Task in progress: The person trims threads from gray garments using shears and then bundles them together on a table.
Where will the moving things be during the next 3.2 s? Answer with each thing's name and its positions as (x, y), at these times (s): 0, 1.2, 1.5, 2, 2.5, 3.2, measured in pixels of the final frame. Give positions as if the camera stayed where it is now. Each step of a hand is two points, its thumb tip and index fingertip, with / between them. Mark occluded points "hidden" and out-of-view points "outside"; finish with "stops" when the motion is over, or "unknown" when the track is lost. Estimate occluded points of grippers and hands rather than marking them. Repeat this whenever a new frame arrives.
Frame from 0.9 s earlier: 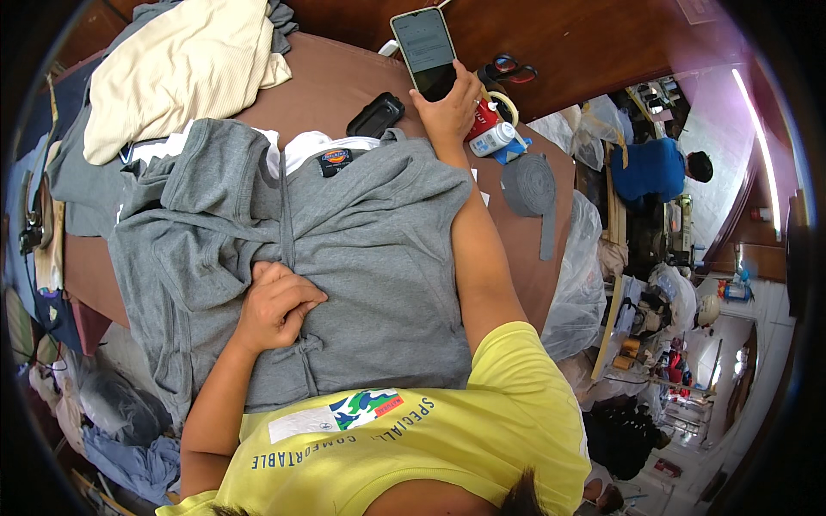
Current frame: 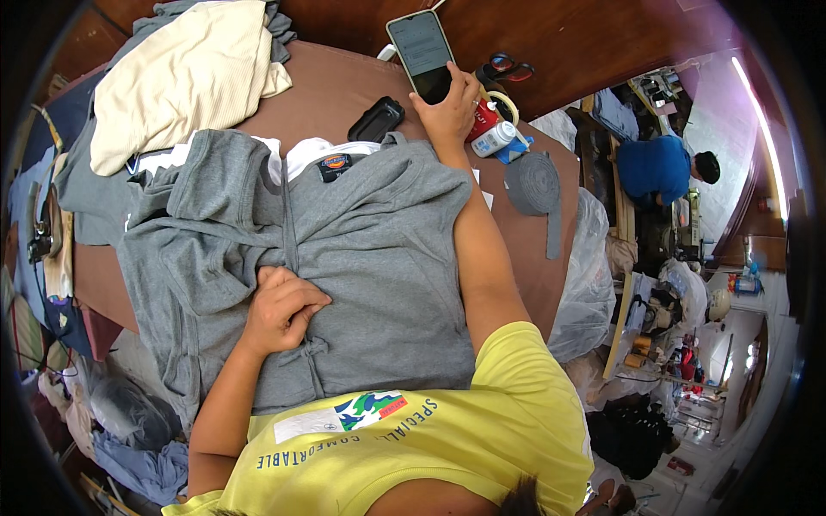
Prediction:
black smartphone in a pale case: (423, 57) (401, 84) (399, 104) (377, 97) hidden hidden
left hand: (318, 306)/(322, 302) (315, 299)/(323, 294) (315, 297)/(324, 291) (314, 301)/(321, 290) (180, 296)/(176, 287) (215, 270)/(210, 267)
right hand: (417, 97)/(450, 66) (411, 120)/(435, 84) (414, 136)/(434, 104) (452, 118)/(449, 114) (485, 272)/(473, 260) (515, 180)/(529, 170)

